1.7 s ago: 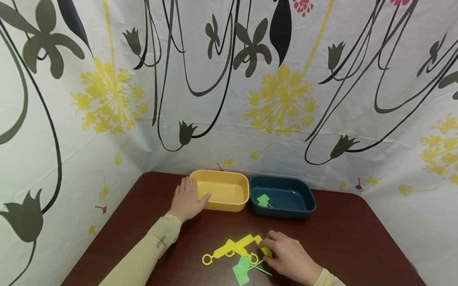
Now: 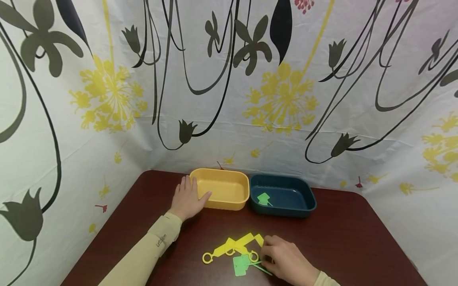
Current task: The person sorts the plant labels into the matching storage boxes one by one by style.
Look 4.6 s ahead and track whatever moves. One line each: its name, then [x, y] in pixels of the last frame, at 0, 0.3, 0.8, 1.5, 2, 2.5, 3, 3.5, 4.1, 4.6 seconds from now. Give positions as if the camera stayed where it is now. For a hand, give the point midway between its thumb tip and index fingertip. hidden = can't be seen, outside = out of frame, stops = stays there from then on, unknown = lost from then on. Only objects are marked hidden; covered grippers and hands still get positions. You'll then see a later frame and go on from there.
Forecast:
green T-shaped plant label: [243, 265] [244, 263] [245, 262] [247, 264] [250, 255] [252, 248] [253, 240] [255, 233] [257, 226] [257, 218]
right hand: [265, 264] [266, 263] [267, 262] [270, 260] [273, 251] [275, 247] [277, 240] [279, 234] [280, 227] [279, 221]

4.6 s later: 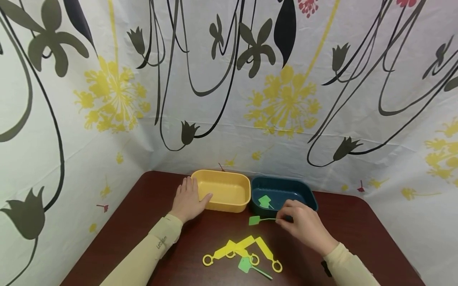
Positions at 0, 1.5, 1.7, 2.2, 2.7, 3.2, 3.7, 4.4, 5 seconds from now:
green T-shaped plant label: [258, 220] [259, 199] [260, 198] [261, 196] [263, 196] [262, 198] [262, 201] stops
right hand: [281, 223] [281, 204] stops

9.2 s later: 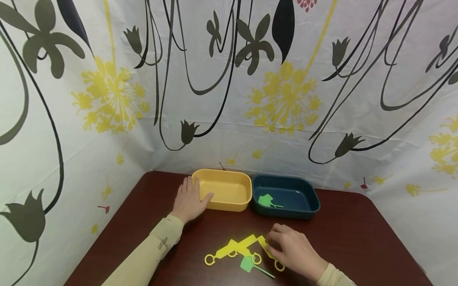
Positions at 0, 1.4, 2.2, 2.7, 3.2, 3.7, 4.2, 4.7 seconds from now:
green T-shaped plant label: [251, 265] [252, 265] [252, 262] [255, 254] [260, 241] [258, 241] [271, 257] [273, 239]
yellow ring-top plant label: [243, 250] [243, 250] [242, 247] [240, 243] [249, 238] [249, 241] stops
yellow ring-top plant label: [247, 242] [247, 242] [243, 240] [237, 230] stops
right hand: [269, 248] [266, 268] [268, 268] [272, 261] [278, 248] [276, 249] [286, 260] [290, 246]

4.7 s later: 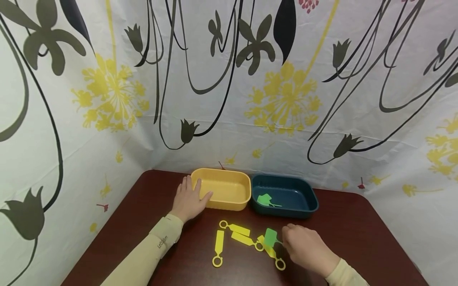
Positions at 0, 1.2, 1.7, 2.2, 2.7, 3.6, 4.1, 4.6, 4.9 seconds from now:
green T-shaped plant label: [272, 238] [270, 203] [269, 194] [266, 190] [263, 189] [261, 190] [262, 194] [264, 198] [264, 198]
right hand: [289, 245] [289, 211] [284, 202] [280, 198] [279, 195] [277, 196] [280, 198] [275, 196] [277, 192]

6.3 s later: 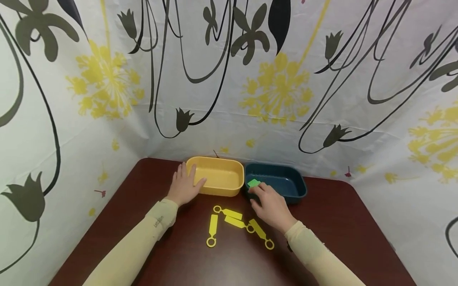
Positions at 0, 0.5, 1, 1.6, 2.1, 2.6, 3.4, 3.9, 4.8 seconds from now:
left hand: [204, 172] [205, 173] [207, 181] [218, 195] [220, 205] [219, 219] [220, 228] [217, 232] [212, 233]
right hand: [253, 197] [257, 202] [273, 193] [291, 183] [295, 179] stops

